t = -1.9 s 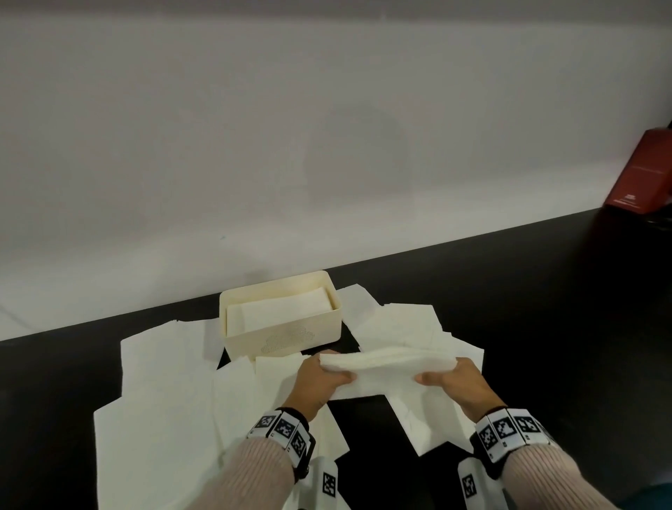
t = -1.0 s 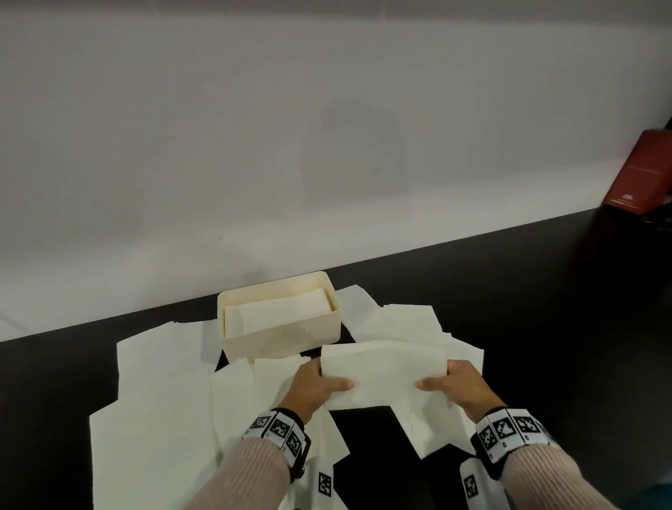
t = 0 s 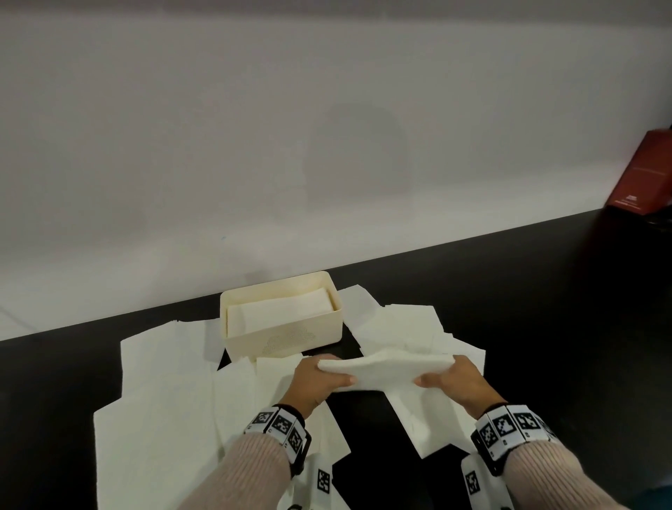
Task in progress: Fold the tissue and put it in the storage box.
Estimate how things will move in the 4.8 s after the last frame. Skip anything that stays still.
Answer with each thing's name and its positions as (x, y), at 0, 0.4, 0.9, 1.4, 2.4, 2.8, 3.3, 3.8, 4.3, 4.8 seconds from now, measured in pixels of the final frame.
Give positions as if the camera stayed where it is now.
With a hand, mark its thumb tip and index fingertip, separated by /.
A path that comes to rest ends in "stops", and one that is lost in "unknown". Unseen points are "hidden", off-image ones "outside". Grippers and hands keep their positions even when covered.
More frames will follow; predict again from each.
stack of white tissues: (386, 370) (377, 355) (292, 295) (278, 311) stops
stack of white tissues: (411, 332) (411, 332) (411, 332) (411, 332) (423, 370) (422, 365) (423, 361) (444, 372) (438, 388) (434, 389)
left hand: (355, 383)/(349, 370) (349, 362)/(338, 349) (251, 291)/(233, 275) (238, 307)/(234, 310) (386, 352)/(360, 342) (398, 349)/(361, 331) (421, 370)/(383, 359) (441, 382)/(431, 370) (428, 395)/(412, 379) (435, 409)/(430, 379)
right hand: (413, 384)/(420, 368) (407, 362)/(410, 351) (341, 277)/(334, 250) (318, 295)/(316, 304) (464, 376)/(477, 378) (443, 363)/(453, 356) (427, 373)/(437, 370) (448, 381)/(453, 383) (459, 411)/(460, 401) (434, 401)/(443, 398)

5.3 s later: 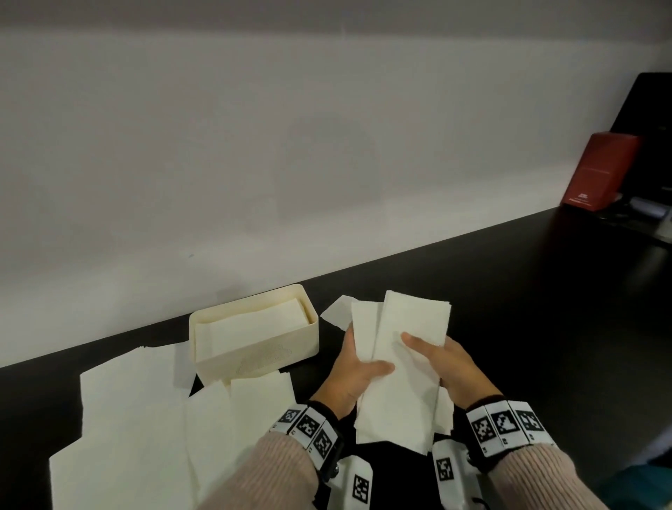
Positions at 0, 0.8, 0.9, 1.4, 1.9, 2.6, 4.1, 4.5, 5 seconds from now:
stack of white tissues: (401, 370) (407, 376) (415, 379) (419, 382) (431, 372) (403, 358) (416, 387) (415, 392) (403, 359)
left hand: (399, 368)/(374, 327) (380, 360)/(372, 360) (384, 370)/(378, 368) (408, 374)/(395, 374) (435, 386)/(428, 368) (406, 341)/(403, 325) (402, 358)/(387, 356) (405, 370)/(367, 363) (396, 335)/(391, 329)
right hand: (402, 335)/(407, 333) (410, 377)/(413, 371) (427, 379)/(431, 374) (423, 378)/(435, 379) (427, 364)/(429, 358) (410, 357)/(399, 328) (431, 387)/(440, 405) (422, 364)/(431, 379) (421, 402)/(417, 381)

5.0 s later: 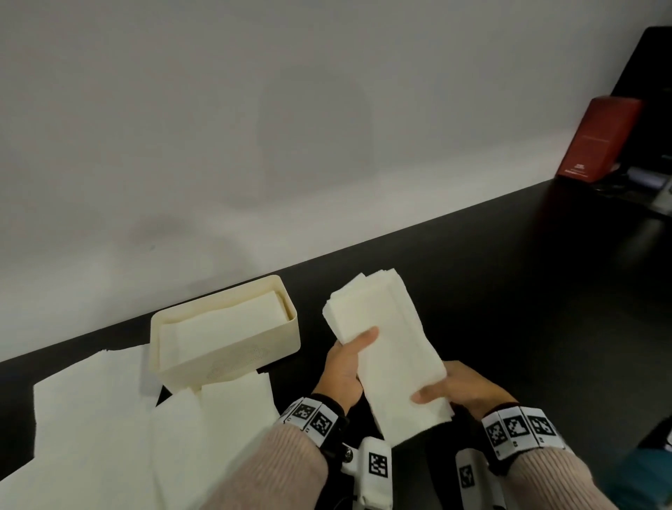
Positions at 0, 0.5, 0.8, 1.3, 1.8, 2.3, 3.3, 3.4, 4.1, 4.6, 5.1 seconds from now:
stack of white tissues: (391, 355) (410, 357) (410, 354) (402, 355) (401, 359) (396, 352) (394, 352) (396, 345) (397, 332) (392, 328) (394, 370)
left hand: (382, 332)/(377, 323) (368, 360)/(360, 338) (384, 367)/(371, 341) (371, 360)/(358, 329) (362, 367)/(348, 340) (371, 365)/(348, 332) (363, 365)/(354, 344) (365, 359)/(355, 336) (393, 342)/(368, 291) (370, 317)/(363, 299) (363, 376)/(348, 350)
right hand: (410, 404)/(406, 378) (453, 365)/(455, 343) (435, 374)/(439, 348) (427, 368)/(430, 350) (425, 374)/(429, 353) (421, 384)/(422, 355) (421, 373)/(425, 352) (421, 369)/(426, 348) (407, 325)/(410, 315) (417, 359)/(425, 347) (419, 379)/(424, 359)

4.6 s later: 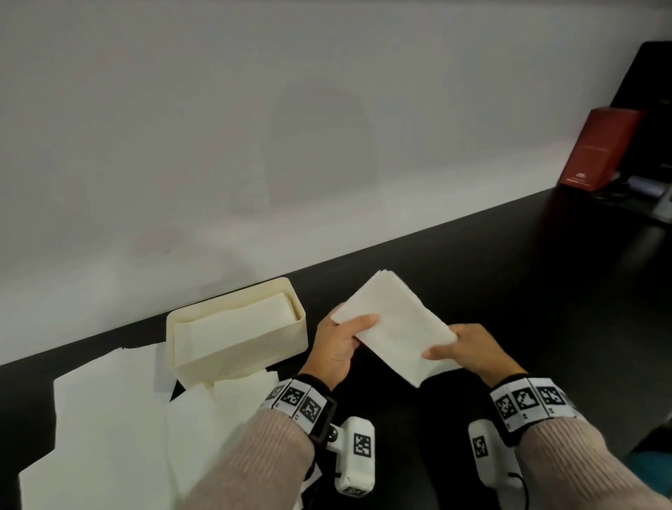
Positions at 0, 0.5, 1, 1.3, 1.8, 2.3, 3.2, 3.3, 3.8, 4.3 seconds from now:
stack of white tissues: (397, 327) (398, 369) (392, 361) (393, 348) (397, 344) (395, 356) (395, 362) (395, 360) (369, 324) (248, 310)
left hand: (376, 316)/(369, 300) (369, 375)/(354, 350) (363, 363)/(351, 334) (361, 351)/(352, 330) (361, 348)/(350, 328) (361, 368)/(351, 342) (359, 368)/(350, 345) (362, 367)/(352, 344) (345, 330)/(334, 319) (204, 306)/(185, 307)
right hand: (421, 357)/(428, 346) (422, 378)/(427, 359) (416, 374)/(415, 351) (419, 361)/(421, 343) (425, 364)/(427, 343) (424, 376)/(425, 353) (421, 381)/(424, 358) (420, 383)/(423, 358) (404, 322)/(409, 309) (294, 274)/(298, 255)

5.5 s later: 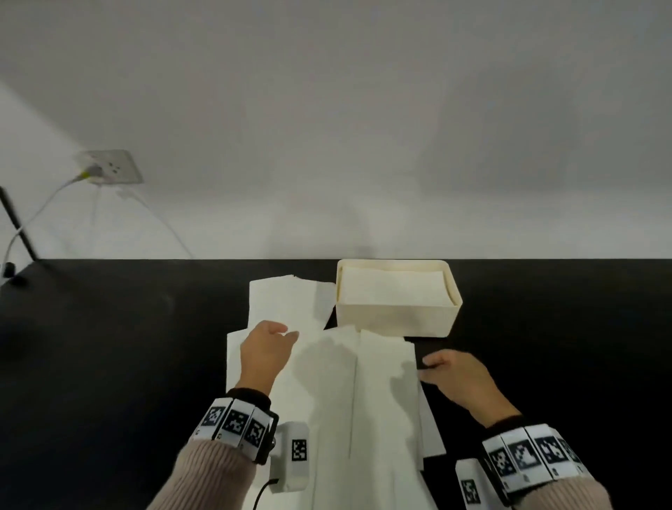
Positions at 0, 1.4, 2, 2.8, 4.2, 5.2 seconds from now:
stack of white tissues: (373, 463) (366, 490) (374, 496) (421, 449) (461, 453) (442, 472)
left hand: (294, 329)/(284, 325) (318, 424)/(318, 428) (362, 450)/(357, 438) (421, 439)/(406, 417) (378, 490)/(373, 438) (404, 474)/(382, 431)
right hand: (415, 371)/(423, 361) (399, 454)/(406, 441) (397, 464)/(412, 484) (416, 447)/(417, 409) (516, 449)/(514, 440) (470, 436)/(470, 436)

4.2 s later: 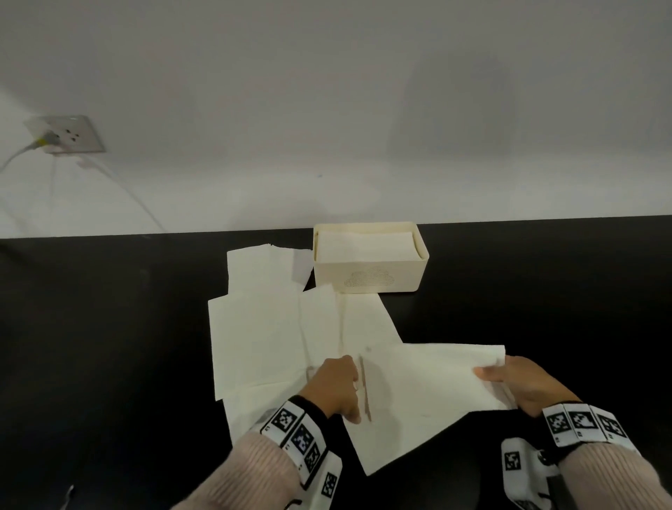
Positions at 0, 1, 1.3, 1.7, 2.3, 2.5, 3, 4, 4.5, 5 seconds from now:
stack of white tissues: (430, 381) (414, 396) (414, 388) (398, 356) (399, 353) (394, 352) (397, 338) (402, 303) (392, 310) (392, 324)
left hand: (360, 416)/(354, 377) (382, 400)/(362, 369) (382, 384)/(379, 373) (362, 359)/(350, 336) (359, 356)/(347, 334) (368, 351)/(357, 333) (365, 341)/(359, 333) (398, 322)/(383, 305) (358, 316)/(348, 297) (362, 332)/(353, 322)
right hand: (476, 373)/(474, 367) (438, 366)/(437, 368) (445, 366)/(449, 331) (438, 363)/(432, 333) (432, 362)/(429, 336) (421, 365)/(415, 341) (427, 349)/(424, 335) (406, 304)/(410, 278) (436, 324)/(441, 309) (419, 331)/(421, 317)

